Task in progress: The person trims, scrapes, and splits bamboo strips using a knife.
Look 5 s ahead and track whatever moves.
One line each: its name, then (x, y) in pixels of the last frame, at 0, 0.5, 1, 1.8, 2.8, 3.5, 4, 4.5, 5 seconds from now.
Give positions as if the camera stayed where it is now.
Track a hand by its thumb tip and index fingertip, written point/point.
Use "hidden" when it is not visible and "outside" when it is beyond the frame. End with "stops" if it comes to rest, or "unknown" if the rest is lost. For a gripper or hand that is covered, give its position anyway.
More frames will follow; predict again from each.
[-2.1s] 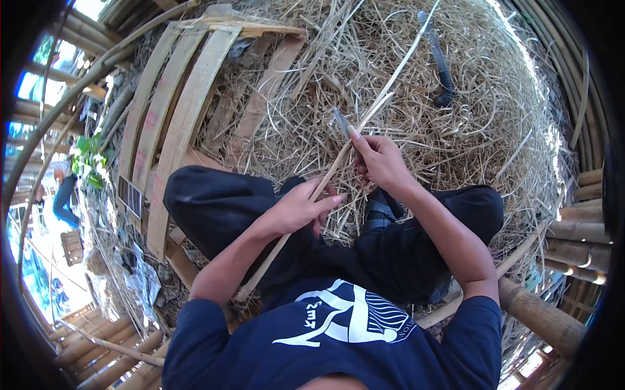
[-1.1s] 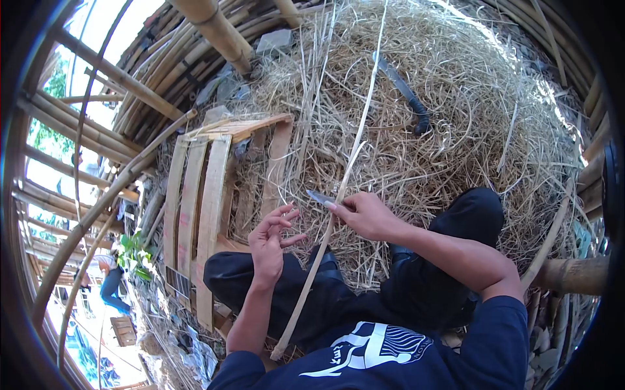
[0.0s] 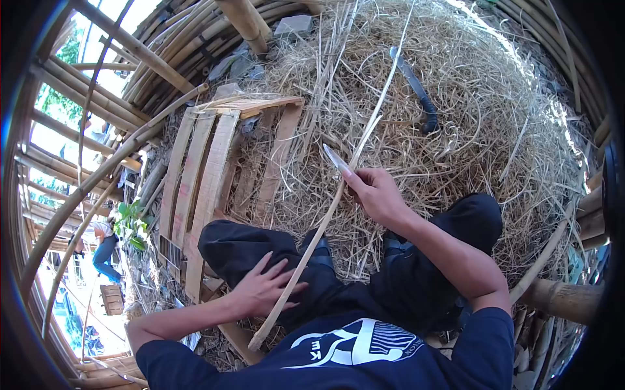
long bamboo strip: (355, 158) (352, 162) (352, 160) (349, 166) (339, 171) (343, 180) (343, 173) (347, 178) (342, 174)
small knife with silver blade: (340, 164) (337, 163) (338, 165) (338, 166) (335, 178) (333, 189) stops
left hand: (291, 295)/(297, 275) (241, 230)/(227, 218) (192, 186)/(182, 168) (247, 238)/(239, 213) (310, 237)/(315, 254) (316, 242)/(321, 255) (317, 237)/(317, 253) stops
right hand: (345, 171)/(348, 193) (344, 172)/(348, 196) (343, 166)/(346, 191) (344, 167)/(348, 197) (339, 185)/(339, 195) (340, 193)/(352, 203) (341, 183)/(350, 203) stops

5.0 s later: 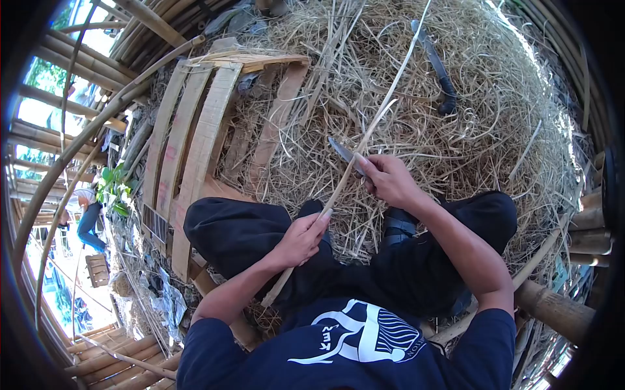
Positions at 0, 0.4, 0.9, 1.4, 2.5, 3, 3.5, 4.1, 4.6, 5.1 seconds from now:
small knife with silver blade: (351, 158) (355, 158) (353, 156) (348, 166) (342, 169) (341, 169) (346, 167) (338, 183) (338, 190) (340, 190)
left hand: (326, 215)/(322, 234) (325, 213)/(322, 231) (328, 213)/(322, 232) (329, 214)/(324, 233) (325, 209)/(323, 228) (325, 206)/(325, 227) (315, 186)/(329, 220) (302, 191)/(327, 227) (300, 190)/(332, 228) (304, 184)/(336, 224)
right hand: (358, 158)/(362, 177) (370, 157)/(378, 183) (365, 161)/(371, 192) (364, 169)/(375, 191) (356, 181)/(364, 199) (354, 184)/(368, 204) (355, 177)/(370, 198) (347, 196)/(363, 212) (346, 199)/(359, 220) (351, 199)/(365, 223)

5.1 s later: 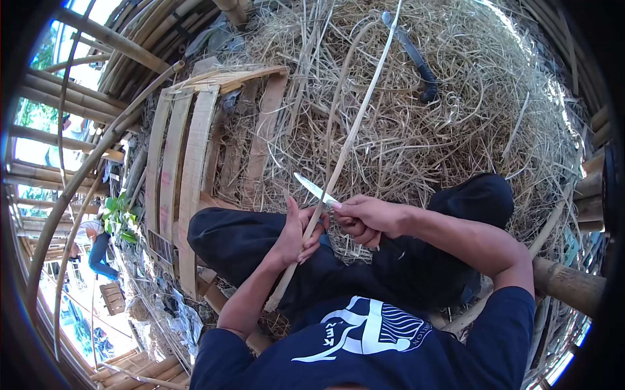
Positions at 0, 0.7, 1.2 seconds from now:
long bamboo strip: (345, 153) (347, 141) (334, 164)
left hand: (286, 194)/(325, 228) (288, 194)/(331, 223) (279, 193)/(320, 214)
right hand: (335, 202)/(352, 224) (328, 213)/(339, 230) (318, 213)/(337, 230)

